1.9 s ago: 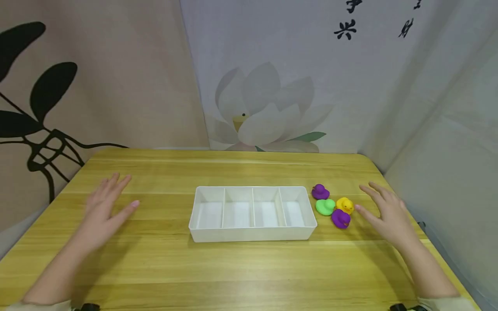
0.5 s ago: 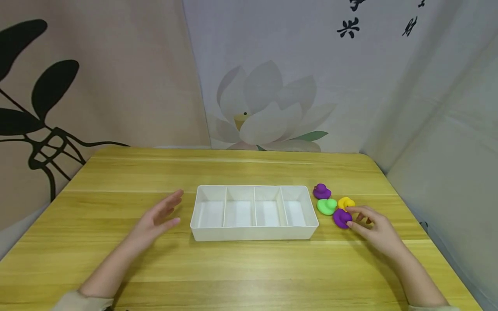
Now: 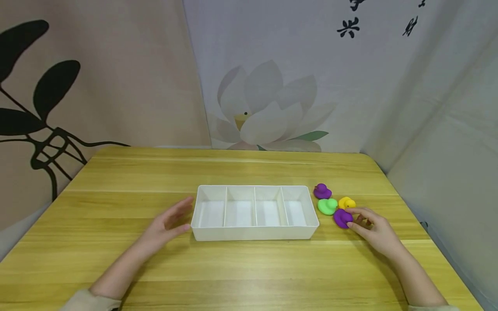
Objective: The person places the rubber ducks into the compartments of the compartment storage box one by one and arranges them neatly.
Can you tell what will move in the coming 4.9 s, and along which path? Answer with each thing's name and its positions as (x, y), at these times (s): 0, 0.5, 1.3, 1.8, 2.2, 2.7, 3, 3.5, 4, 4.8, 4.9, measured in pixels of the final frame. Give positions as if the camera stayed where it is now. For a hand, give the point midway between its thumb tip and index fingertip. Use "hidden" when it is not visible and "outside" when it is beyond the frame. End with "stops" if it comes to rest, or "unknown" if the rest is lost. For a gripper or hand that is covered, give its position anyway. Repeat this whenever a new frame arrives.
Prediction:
purple rubber duck: (343, 219) (343, 218) (346, 219) (349, 215) (347, 213) (340, 208) (332, 206) (313, 204) (288, 201) (249, 201) (244, 200)
right hand: (341, 217) (341, 218) (343, 217) (346, 214) (345, 211) (337, 207) (330, 205) (311, 203) (284, 200) (245, 200) (240, 199)

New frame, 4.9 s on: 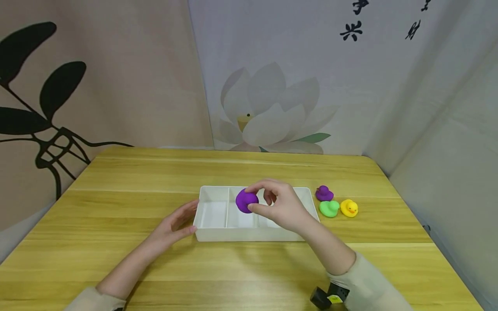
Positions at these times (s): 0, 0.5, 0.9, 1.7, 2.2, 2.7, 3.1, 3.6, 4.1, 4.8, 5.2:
purple rubber duck: (247, 201) (228, 201) (219, 203) (215, 206) (213, 210) stops
right hand: (242, 200) (223, 200) (213, 202) (209, 205) (207, 210) (206, 212) (207, 212) (206, 212) (208, 208) (217, 206) (234, 205)

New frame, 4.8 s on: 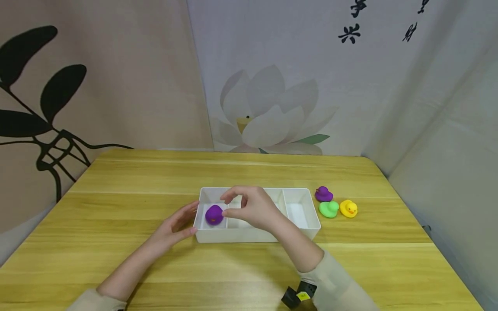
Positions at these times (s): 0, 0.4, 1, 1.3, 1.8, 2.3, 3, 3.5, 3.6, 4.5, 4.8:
right hand: (218, 207) (235, 205) (270, 203) (287, 202) (319, 200) (335, 198) (342, 202) (345, 206) (345, 206) (347, 204) (348, 202)

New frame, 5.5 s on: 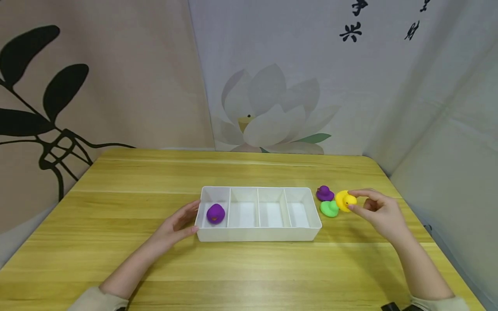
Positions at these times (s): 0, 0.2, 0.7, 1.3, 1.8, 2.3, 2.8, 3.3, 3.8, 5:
yellow rubber duck: (345, 201) (342, 202) (328, 204) (303, 201) (282, 201) (265, 199) (254, 198) (246, 202) (244, 206) (243, 213)
right hand: (344, 201) (341, 203) (327, 205) (301, 203) (280, 202) (261, 200) (248, 197) (242, 201) (239, 205) (237, 210)

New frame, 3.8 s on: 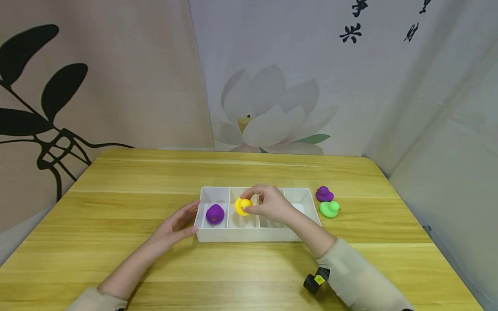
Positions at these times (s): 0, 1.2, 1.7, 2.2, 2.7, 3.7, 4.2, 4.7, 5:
right hand: (238, 206) (236, 211) (236, 211) (237, 210) (248, 202) (295, 192) (314, 188) (321, 188) (322, 189)

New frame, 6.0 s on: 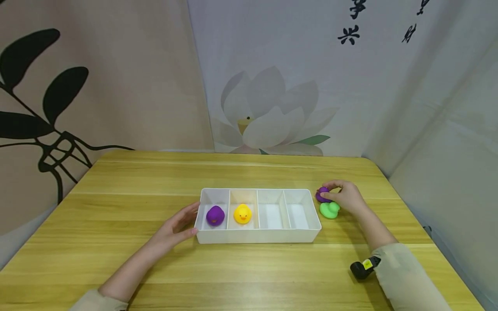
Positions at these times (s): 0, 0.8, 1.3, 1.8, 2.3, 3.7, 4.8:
purple rubber duck: (324, 194) (326, 189) (324, 185) (315, 185) (306, 187) (282, 197) (273, 206)
right hand: (317, 190) (320, 186) (319, 183) (309, 184) (301, 186) (278, 197) (268, 206)

